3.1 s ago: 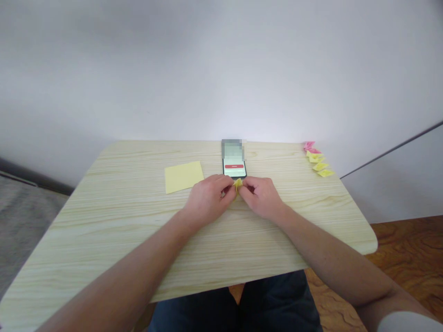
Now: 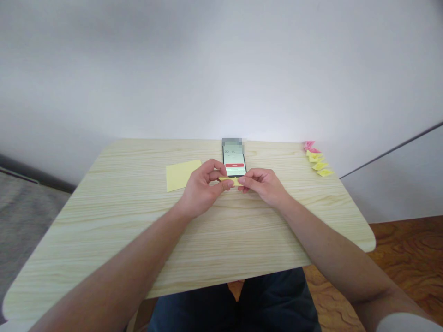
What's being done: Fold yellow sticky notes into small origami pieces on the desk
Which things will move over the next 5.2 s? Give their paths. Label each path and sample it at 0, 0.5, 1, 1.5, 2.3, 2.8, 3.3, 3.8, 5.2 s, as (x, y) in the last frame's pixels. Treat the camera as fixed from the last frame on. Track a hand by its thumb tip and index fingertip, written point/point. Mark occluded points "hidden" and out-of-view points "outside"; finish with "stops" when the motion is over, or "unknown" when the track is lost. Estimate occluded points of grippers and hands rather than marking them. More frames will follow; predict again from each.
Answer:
left hand: (235, 183)/(224, 176) (234, 182)/(231, 188) (236, 183)/(230, 193) (233, 181)/(226, 188) (230, 181)/(223, 189) (228, 175)/(223, 185) (233, 183)/(230, 186) (233, 187)/(228, 189) (231, 186)/(227, 187)

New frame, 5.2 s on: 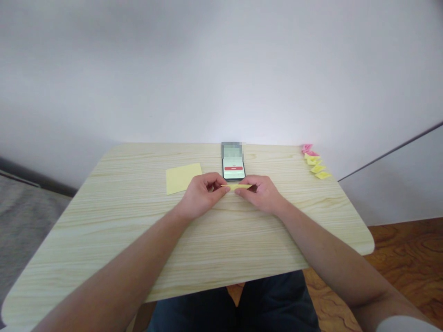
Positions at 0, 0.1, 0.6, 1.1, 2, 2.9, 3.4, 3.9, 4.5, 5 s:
small folded yellow origami piece: (234, 187) (234, 186) (234, 186) (235, 186) (234, 194) (234, 198) (235, 197) (241, 194) (291, 187) (326, 182)
left hand: (230, 189)/(226, 190) (231, 190)/(228, 189) (230, 189)/(227, 192) (226, 188)/(227, 183) (228, 196)/(232, 197) (229, 199)/(234, 200) (229, 197)/(233, 201) (229, 197)/(234, 198) (235, 199)/(242, 191) (237, 200)/(241, 194)
right hand: (237, 191)/(239, 193) (237, 191)/(239, 192) (237, 191)/(240, 192) (247, 186)/(245, 186) (243, 190)/(240, 191) (239, 198)/(237, 198) (243, 195)/(239, 193) (254, 199)/(248, 193) (305, 192)/(300, 192) (340, 186)/(334, 186)

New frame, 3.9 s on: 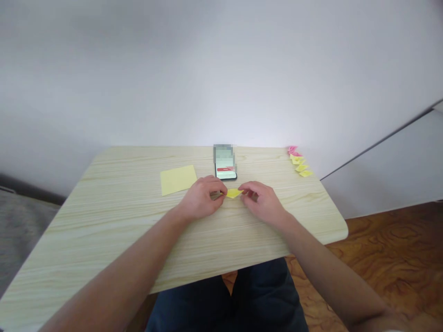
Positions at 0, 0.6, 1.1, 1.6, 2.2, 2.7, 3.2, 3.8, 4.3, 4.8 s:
small folded yellow origami piece: (233, 194) (278, 186) (309, 181) (312, 180) (313, 184) (312, 182) stops
left hand: (223, 196)/(227, 197) (228, 198)/(234, 191) stops
right hand: (246, 197)/(240, 192) (290, 190)/(285, 190) (320, 184)/(315, 184) (320, 181)/(315, 180) (317, 186)/(315, 185) (315, 185)/(312, 182) (313, 183)/(312, 181) (313, 179)/(307, 178) (325, 173)/(319, 171) (317, 189)/(316, 186)

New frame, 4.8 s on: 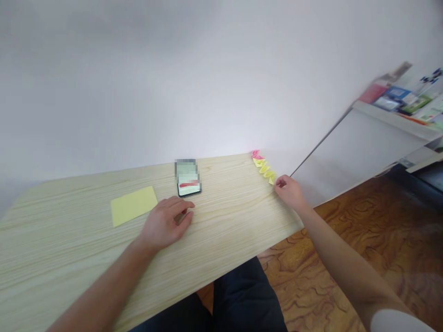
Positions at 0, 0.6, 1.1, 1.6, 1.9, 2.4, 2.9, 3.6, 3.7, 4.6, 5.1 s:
yellow sticky note sheet: (134, 205) (134, 205) (134, 205) (133, 208) (135, 207) (140, 205) (141, 205) (140, 203) (140, 203) (152, 209) (184, 244)
left hand: (191, 214)/(195, 209) (141, 214)/(135, 196) (136, 215)/(137, 209) (142, 218)/(137, 210) (143, 216)/(139, 210) (140, 214)/(139, 211) (142, 215)/(143, 212) (141, 215)/(144, 213) (142, 215)/(144, 213) (144, 228)/(151, 222) (190, 260)/(196, 257)
right hand: (278, 187)/(277, 185) (225, 213)/(225, 215) (163, 216)/(162, 204) (159, 214)/(156, 205) (159, 213)/(155, 204) (163, 212)/(160, 205) (162, 213)/(161, 206) (159, 216)/(156, 207) (158, 216)/(156, 208) (174, 213)/(169, 194) (206, 247)/(200, 247)

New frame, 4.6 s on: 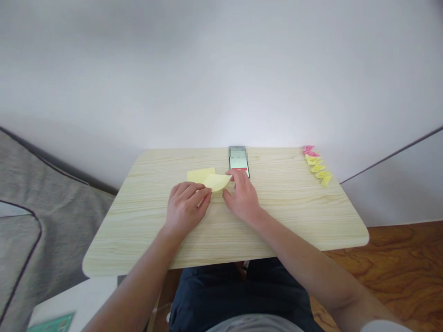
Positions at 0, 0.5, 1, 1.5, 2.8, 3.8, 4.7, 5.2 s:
yellow sticky note sheet: (216, 183) (238, 216) (244, 224) (245, 224) (244, 219) stops
left hand: (207, 195)/(212, 192) (239, 232)/(243, 231) (229, 233)/(237, 231) (234, 239)/(242, 235) (235, 225)/(234, 212) (235, 222)/(231, 217) (235, 222)/(236, 212) (235, 222)/(236, 212)
right hand: (229, 190)/(227, 173) (252, 226)/(246, 225) (263, 227)/(256, 223) (257, 238)/(250, 237) (256, 217)/(256, 218) (255, 217)/(256, 218) (256, 217)/(256, 218) (257, 217)/(258, 203)

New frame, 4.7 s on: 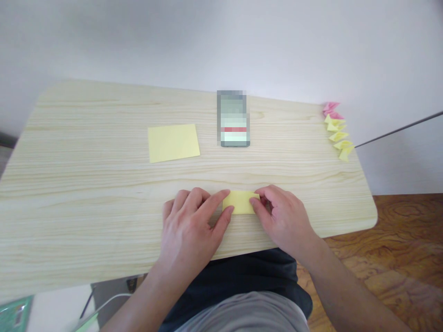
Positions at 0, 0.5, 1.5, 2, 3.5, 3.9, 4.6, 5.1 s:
yellow sticky note sheet: (240, 202) (240, 202) (242, 214) (242, 216) (229, 165) (228, 166) (230, 169) (227, 162)
left hand: (227, 208)/(228, 193) (228, 208)/(228, 193) (229, 221)/(229, 207) (229, 230)/(239, 226) (226, 152)/(226, 153) (225, 152)/(225, 155) (227, 151)/(221, 161) (226, 148)/(218, 168)
right hand: (256, 200)/(255, 201) (258, 200)/(260, 181) (257, 231)/(252, 219) (257, 229)/(252, 220) (235, 153)/(233, 158) (235, 154)/(235, 161) (234, 154)/(242, 167) (234, 155)/(236, 170)

